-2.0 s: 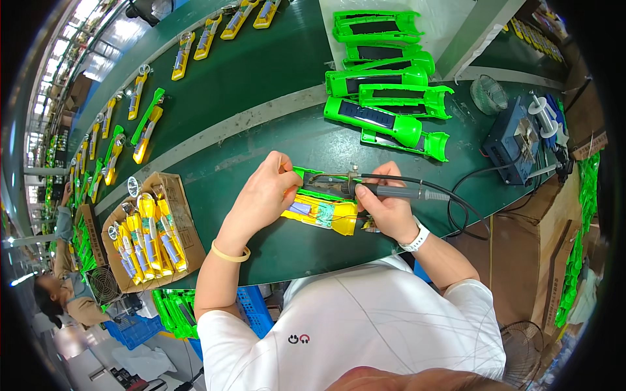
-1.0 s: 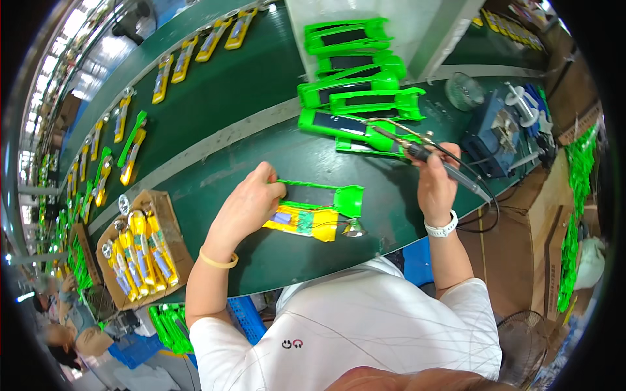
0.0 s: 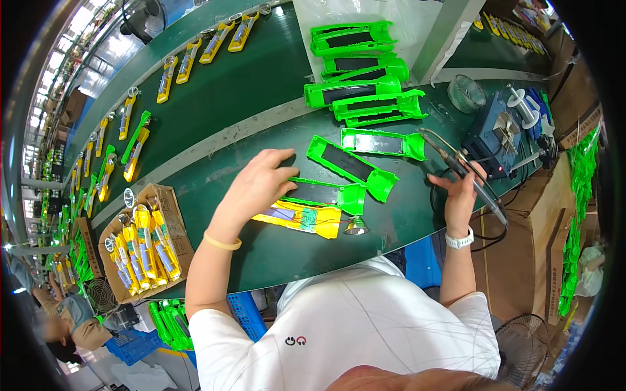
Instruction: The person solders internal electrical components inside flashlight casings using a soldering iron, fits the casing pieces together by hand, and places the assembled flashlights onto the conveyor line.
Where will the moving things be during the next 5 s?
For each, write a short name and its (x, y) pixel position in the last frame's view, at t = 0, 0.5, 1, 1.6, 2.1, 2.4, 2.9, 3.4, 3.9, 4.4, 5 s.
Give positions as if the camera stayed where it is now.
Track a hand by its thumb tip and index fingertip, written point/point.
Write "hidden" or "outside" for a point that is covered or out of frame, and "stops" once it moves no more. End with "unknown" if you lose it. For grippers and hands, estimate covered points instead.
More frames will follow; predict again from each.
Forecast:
soldering iron with solder feeder: (468, 176) (462, 163) (361, 181) (359, 155) (359, 146) (370, 151) (423, 167) (387, 193) (376, 205) (376, 203) (382, 199)
green flashlight casing half: (319, 195) (318, 212) (201, 88) (187, 91) stops
yellow flashlight half with circuit board: (296, 217) (312, 225) (204, 96) (186, 108) stops
green flashlight casing half: (350, 167) (350, 167) (292, 179) (291, 177) (288, 173) (287, 173) (311, 174) (306, 177) stops
yellow flashlight half with circuit board: (187, 62) (187, 62) (187, 62) (185, 58) (202, 69) (288, 219) (307, 200) (295, 203) stops
green flashlight casing half: (382, 144) (393, 145) (366, 138) stops
left hand: (289, 184)/(292, 172) (285, 230)/(284, 206) (204, 111)/(189, 98) (193, 73)/(171, 68) (187, 105)/(189, 87) (262, 232)/(266, 204) (286, 217)/(284, 184) (300, 212)/(300, 204) (297, 210)/(296, 205) stops
right hand: (472, 174)/(468, 159) (464, 164)/(457, 149) (363, 183)/(349, 166) (363, 163)/(358, 149) (359, 150)/(351, 141) (368, 150)/(357, 141) (421, 165)/(422, 157) (387, 191)/(392, 183) (361, 205)/(373, 197) (360, 203)/(372, 195) (372, 196)/(381, 190)

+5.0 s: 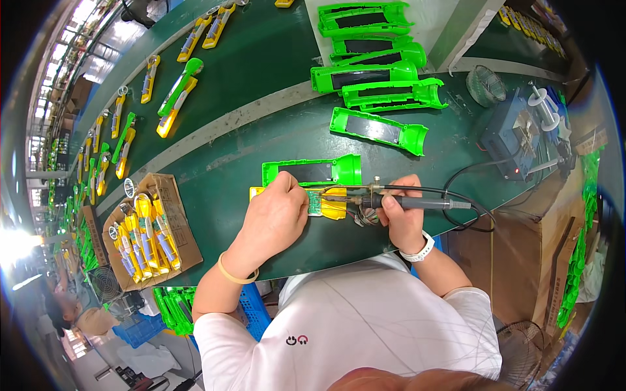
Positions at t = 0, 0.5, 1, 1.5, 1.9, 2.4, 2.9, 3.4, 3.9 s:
soldering iron with solder feeder: (393, 202) (397, 204) (400, 207) (394, 210) (390, 211) (439, 193) (438, 186) (431, 181) (419, 176)
left hand: (302, 207)/(300, 203) (294, 220)/(293, 205) (291, 219)/(290, 210) (297, 221)/(308, 210) (295, 220)/(307, 210) (318, 214)/(324, 202) (329, 207)/(329, 200) (327, 200)/(325, 195) (323, 181)/(326, 176)
right hand: (382, 198)/(393, 192) (387, 198)/(396, 192) (390, 203)/(398, 195) (381, 207)/(395, 202) (371, 212)/(384, 203) (440, 187)/(444, 180) (440, 181)/(440, 175) (430, 177)/(433, 170) (409, 174)/(419, 165)

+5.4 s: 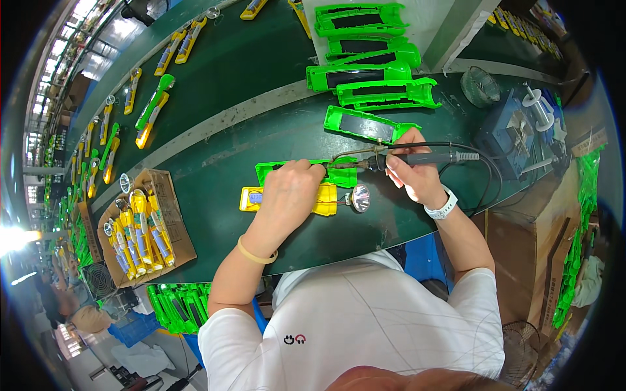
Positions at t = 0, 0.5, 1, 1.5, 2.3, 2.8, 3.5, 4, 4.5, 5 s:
soldering iron with solder feeder: (401, 160) (395, 166) (411, 161) (384, 153) (403, 164) (408, 163) (374, 189) (405, 178) (441, 157) (428, 162)
green flashlight casing half: (306, 173) (306, 173) (306, 173) (306, 173) (329, 184) (328, 182) (328, 182) (328, 182) (334, 182) (334, 213)
yellow flashlight half with circuit board: (289, 199) (289, 199) (289, 199) (289, 199) (311, 207) (313, 203) (313, 203) (313, 203) (313, 203) (319, 228)
green flashlight casing half: (371, 126) (371, 126) (371, 126) (371, 126) (371, 126) (371, 126) (371, 126) (371, 126) (376, 128) (354, 140)
left hand: (312, 182)/(312, 181) (314, 179)/(315, 179) (314, 180)/(316, 177) (316, 177)/(316, 177) (323, 194)/(314, 185) (341, 223)/(341, 206) (292, 186)/(293, 182) (293, 182)/(293, 181) (296, 183)/(296, 177) (299, 234)/(309, 211)
right hand: (388, 162)/(399, 152) (375, 174)/(386, 163) (395, 164)/(405, 151) (366, 153)/(373, 140) (394, 159)/(398, 152) (402, 159)/(412, 154) (352, 190)/(367, 181) (397, 170)/(406, 166) (444, 151)/(440, 143) (426, 154)/(419, 145)

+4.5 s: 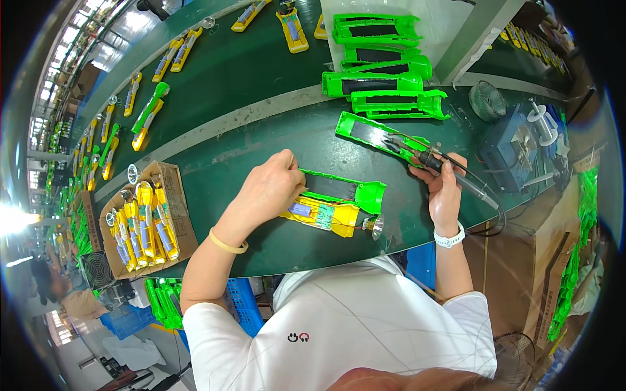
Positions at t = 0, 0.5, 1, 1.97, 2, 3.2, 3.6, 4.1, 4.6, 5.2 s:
soldering iron with solder feeder: (445, 170) (431, 175) (424, 173) (398, 158) (402, 160) (395, 198) (400, 197) (404, 198) (401, 201) (426, 195)
green flashlight casing half: (336, 190) (333, 221) (220, 48) stops
yellow flashlight half with circuit board: (317, 214) (317, 237) (224, 56) (220, 67) stops
green flashlight casing half: (381, 138) (359, 148) (353, 149) (321, 175) (321, 173) (325, 159) stops
yellow flashlight half with circuit board: (292, 29) (292, 29) (292, 29) (326, 214) (324, 212) (333, 178) stops
left hand: (298, 189)/(299, 183) (298, 239)/(309, 217) (226, 77)/(212, 59) (298, 218)/(297, 189) (297, 217)/(298, 187) (312, 197)/(313, 192) (315, 200)/(312, 183) (316, 205)/(319, 194) (310, 206)/(322, 195) (312, 207)/(324, 194)
right hand: (449, 164)/(445, 155) (430, 166)/(424, 157) (423, 169)/(417, 161) (406, 154)/(394, 149) (410, 154)/(399, 149) (378, 197)/(390, 189) (393, 194)/(401, 187) (395, 193)/(404, 187) (384, 199)/(396, 193) (423, 190)/(428, 184)

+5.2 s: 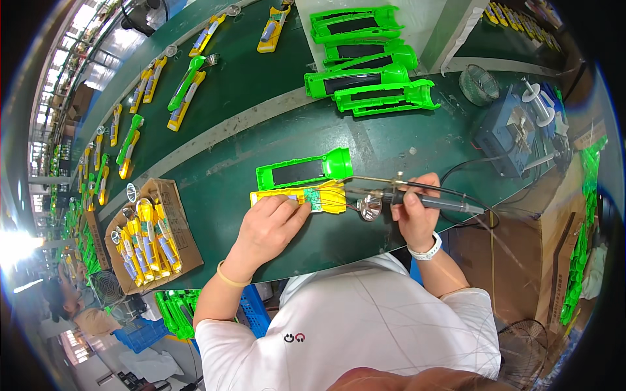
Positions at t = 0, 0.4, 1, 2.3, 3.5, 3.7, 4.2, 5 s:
soldering iron with solder feeder: (413, 199) (427, 184) (409, 144) (396, 171) (384, 158) (389, 160) (398, 187) (386, 163)
green flashlight casing half: (303, 171) (303, 171) (303, 171) (303, 171) (311, 180) (311, 183) stops
left hand: (295, 220)/(305, 207) (334, 198)/(338, 192) (331, 187)/(328, 180) (309, 189)/(313, 185) (299, 204)/(291, 186) (313, 200)/(313, 189) (318, 195)/(320, 192) (318, 194)/(320, 190)
right hand: (408, 195)/(415, 187) (432, 180)/(435, 174) (405, 135)/(408, 129) (386, 169)/(396, 161) (373, 156)/(380, 150) (380, 160)/(389, 152) (384, 190)/(394, 179) (377, 161)/(382, 155)

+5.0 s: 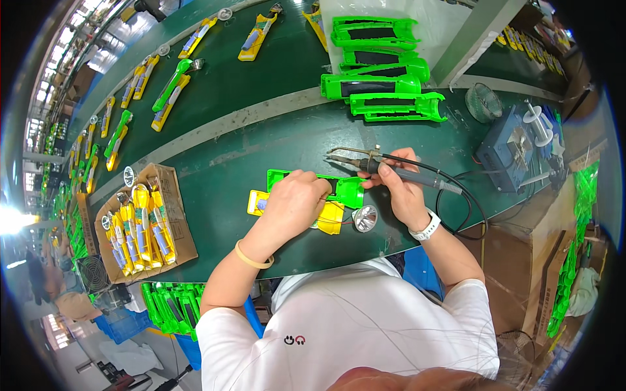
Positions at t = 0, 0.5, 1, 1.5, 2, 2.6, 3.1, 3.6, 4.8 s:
soldering iron with solder feeder: (391, 171) (390, 171) (397, 174) (360, 187) (354, 188) (349, 188) (402, 170) (447, 96) (445, 171)
green flashlight casing half: (396, 106) (396, 106) (396, 106) (396, 106) (396, 106) (396, 106) (396, 106) (393, 108) (368, 154)
left hand: (321, 196)/(323, 193) (321, 197)/(323, 192) (283, 203)/(281, 192) (275, 189)/(278, 184) (273, 187)/(276, 185) (273, 189)/(276, 184) (274, 189)/(277, 184) (272, 187)/(275, 182) (279, 186)/(280, 180)
right hand: (383, 168)/(389, 162) (385, 167)/(389, 164) (385, 171)/(392, 165) (335, 189)/(347, 179) (332, 190)/(346, 180) (326, 191)/(339, 180) (401, 162)/(405, 158) (443, 88)/(437, 78) (433, 165)/(427, 152)

